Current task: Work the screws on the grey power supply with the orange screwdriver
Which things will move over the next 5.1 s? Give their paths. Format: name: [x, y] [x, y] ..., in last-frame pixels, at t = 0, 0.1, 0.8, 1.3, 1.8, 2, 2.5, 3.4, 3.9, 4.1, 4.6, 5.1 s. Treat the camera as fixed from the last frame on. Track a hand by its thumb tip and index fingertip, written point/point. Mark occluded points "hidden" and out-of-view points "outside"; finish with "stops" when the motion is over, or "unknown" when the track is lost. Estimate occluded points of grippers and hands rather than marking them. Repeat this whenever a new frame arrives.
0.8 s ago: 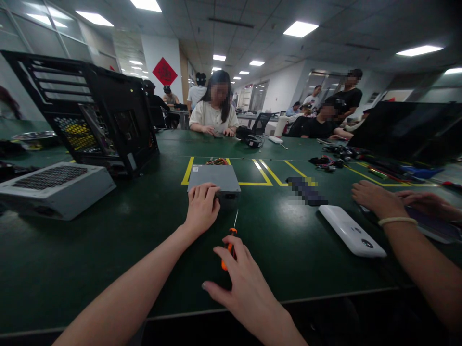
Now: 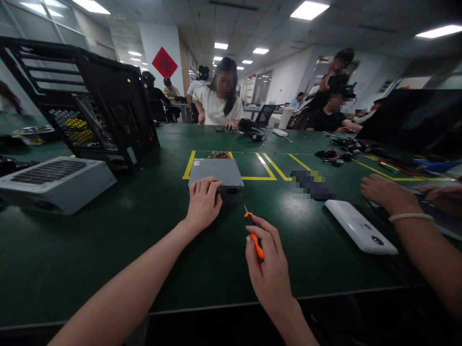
orange and black screwdriver: [253, 233] [254, 233] [253, 233] [249, 224] [242, 216] [238, 217] [239, 216] [241, 218] [243, 217] [239, 219] [243, 218] [245, 226]
grey power supply with coloured wires: [216, 175] [216, 175] [216, 175] [212, 175] [206, 173] stops
left hand: [218, 195]/[222, 185] [217, 195]/[223, 184] [219, 194]/[222, 184] [216, 188]/[218, 182] [209, 186]/[212, 180] [210, 188]/[213, 181] [211, 188]/[213, 181] [217, 199]/[230, 190] [217, 199]/[230, 190] [217, 198]/[225, 195] [216, 194]/[222, 190] [222, 187]/[230, 193]
right hand: [251, 242]/[246, 228] [251, 241]/[246, 227] [251, 241]/[244, 231] [247, 235]/[240, 227] [236, 222]/[236, 214] [235, 222]/[232, 217] [236, 228]/[233, 217] [237, 225]/[231, 220] [239, 225]/[234, 220] [237, 227]/[233, 223] [239, 225]/[236, 221] [240, 233]/[237, 230]

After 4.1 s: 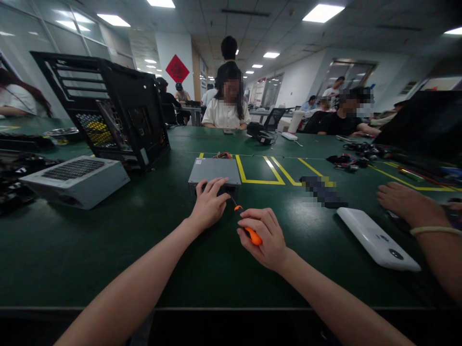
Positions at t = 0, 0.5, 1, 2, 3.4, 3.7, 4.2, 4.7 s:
left hand: [224, 200]/[231, 198] [222, 196]/[229, 192] [229, 189]/[236, 196] [230, 194]/[237, 199] stops

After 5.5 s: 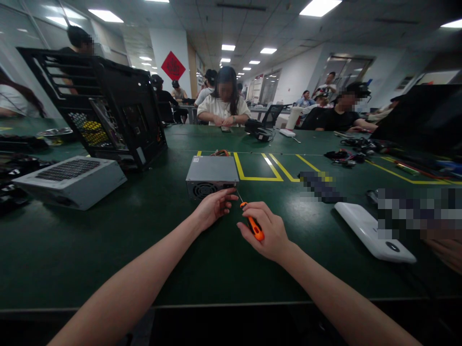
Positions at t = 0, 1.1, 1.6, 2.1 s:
orange and black screwdriver: [250, 218] [253, 216] [241, 213] [250, 212]
right hand: [243, 226]/[243, 219] [249, 223]/[245, 215] [241, 223]/[233, 214] [248, 219]/[243, 210]

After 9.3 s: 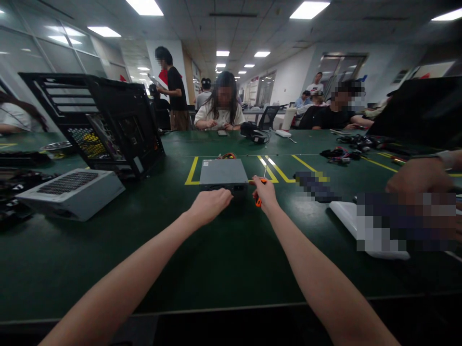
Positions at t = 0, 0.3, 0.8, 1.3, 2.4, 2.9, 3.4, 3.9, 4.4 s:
orange and black screwdriver: [261, 188] [260, 189] [260, 189] [266, 180] [251, 174] [248, 175] [241, 179] [222, 213] [224, 236]
left hand: [229, 197]/[225, 198] [240, 206]/[237, 205] [214, 188]/[216, 189] [224, 208]/[231, 203] [221, 209]/[227, 208] [221, 206]/[228, 200] [215, 194]/[216, 190] [203, 184]/[202, 178] [205, 186]/[205, 180]
right hand: [254, 176]/[253, 179] [252, 177]/[252, 181] [253, 181]/[256, 180] [259, 183]/[263, 172] [245, 178]/[249, 165] [243, 179]/[244, 167] [238, 183]/[238, 172] [218, 208]/[218, 202] [216, 223]/[215, 226]

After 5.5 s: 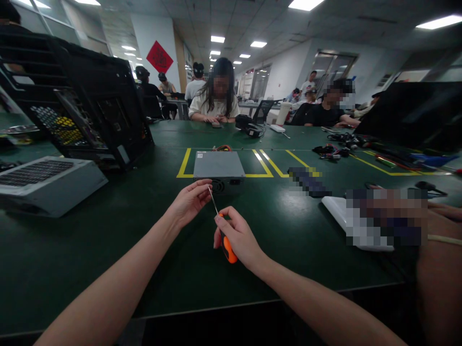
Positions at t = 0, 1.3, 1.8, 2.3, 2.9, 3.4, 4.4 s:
orange and black screwdriver: [224, 235] [225, 235] [232, 231] [241, 225] [240, 222] stops
left hand: [209, 187]/[210, 181] [209, 188]/[212, 179] [209, 186]/[215, 186] [213, 190]/[218, 189] [213, 190]/[218, 188] [213, 190]/[219, 189] [213, 194]/[218, 180]
right hand: [217, 216]/[216, 222] [218, 214]/[217, 220] [226, 211]/[224, 217] [235, 205]/[234, 212] [235, 203]/[233, 210] [233, 205]/[237, 209] [239, 205]/[232, 209]

